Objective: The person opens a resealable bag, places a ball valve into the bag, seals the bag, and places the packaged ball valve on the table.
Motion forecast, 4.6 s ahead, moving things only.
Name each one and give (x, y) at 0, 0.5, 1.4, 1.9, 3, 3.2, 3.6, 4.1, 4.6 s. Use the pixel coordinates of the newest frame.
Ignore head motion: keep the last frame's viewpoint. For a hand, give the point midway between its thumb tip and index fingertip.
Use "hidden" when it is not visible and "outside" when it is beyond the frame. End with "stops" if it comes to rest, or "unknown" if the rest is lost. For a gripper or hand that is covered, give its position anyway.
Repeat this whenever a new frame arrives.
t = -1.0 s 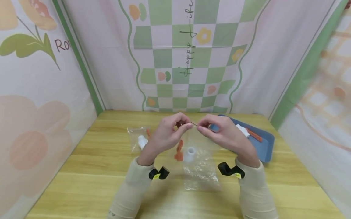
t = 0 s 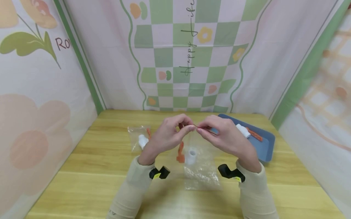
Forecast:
left hand: (202, 129) (201, 129) (202, 130) (201, 130) (195, 127) (195, 127) (194, 127) (193, 126) (191, 125)

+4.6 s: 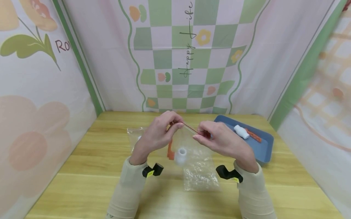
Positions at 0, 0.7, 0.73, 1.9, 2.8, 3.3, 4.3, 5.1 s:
clear zip bag containing a ball valve: (184, 145) (183, 145) (183, 145) (182, 142) (180, 139) (181, 138) (177, 136) (179, 135)
left hand: (190, 126) (186, 124) (186, 124) (177, 118) (170, 115) (170, 114) (169, 113) (167, 112)
right hand: (205, 139) (206, 139) (207, 139) (208, 138) (212, 136) (213, 131) (212, 129) (213, 125)

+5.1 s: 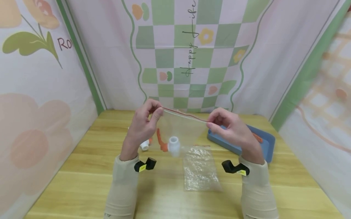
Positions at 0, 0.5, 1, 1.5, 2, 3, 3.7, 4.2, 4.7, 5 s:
clear zip bag containing a ball valve: (181, 134) (187, 134) (187, 136) (185, 137) (181, 136) (179, 140) (165, 143) (168, 136) (168, 133) (168, 133)
left hand: (170, 111) (173, 114) (174, 124) (185, 124) (187, 124) (187, 126) (174, 133) (178, 121) (169, 121) (165, 125)
right hand: (216, 125) (221, 115) (217, 113) (210, 116) (206, 118) (197, 127) (181, 131) (181, 120) stops

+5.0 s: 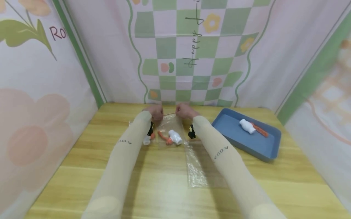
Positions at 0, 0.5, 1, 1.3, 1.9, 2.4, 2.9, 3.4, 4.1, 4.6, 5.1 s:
empty clear zip bag: (203, 165) (203, 165) (203, 165) (203, 165) (203, 165) (204, 165) (207, 170) (209, 162) (207, 136) (206, 122) (208, 116)
left hand: (166, 119) (168, 108) (179, 115) (187, 124) (196, 133) (198, 133) (204, 136) (207, 133) (206, 121) (208, 116) (213, 124)
right hand: (185, 114) (190, 108) (201, 121) (206, 133) (205, 141) (208, 143) (215, 142) (216, 137) (216, 120) (212, 114) (217, 112)

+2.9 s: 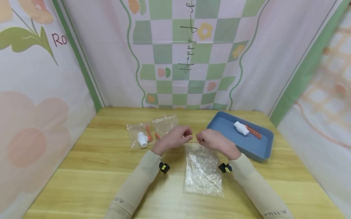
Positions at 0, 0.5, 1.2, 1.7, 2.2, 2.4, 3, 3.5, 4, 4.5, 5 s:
empty clear zip bag: (203, 170) (204, 162) (202, 135) (200, 122) (201, 116) (201, 116) (203, 113) (205, 118) (205, 122) (196, 130) (192, 128)
left hand: (199, 137) (202, 134) (201, 121) (202, 116) (206, 123) (207, 126) (208, 131) (207, 132) (208, 134) (205, 134) (204, 134)
right hand: (210, 142) (211, 137) (210, 120) (206, 115) (211, 113) (210, 114) (213, 116) (209, 127) (209, 138) (208, 137) (206, 136)

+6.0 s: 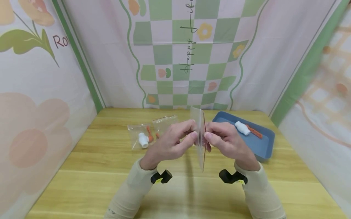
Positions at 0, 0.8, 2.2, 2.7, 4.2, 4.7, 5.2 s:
empty clear zip bag: (199, 135) (191, 133) (190, 132) (189, 131) (189, 120) stops
left hand: (204, 138) (199, 136) (185, 131) (186, 132) (201, 122) (200, 119) (197, 119)
right hand: (213, 139) (214, 132) (220, 124) (214, 125) (206, 116) (206, 118) (212, 118)

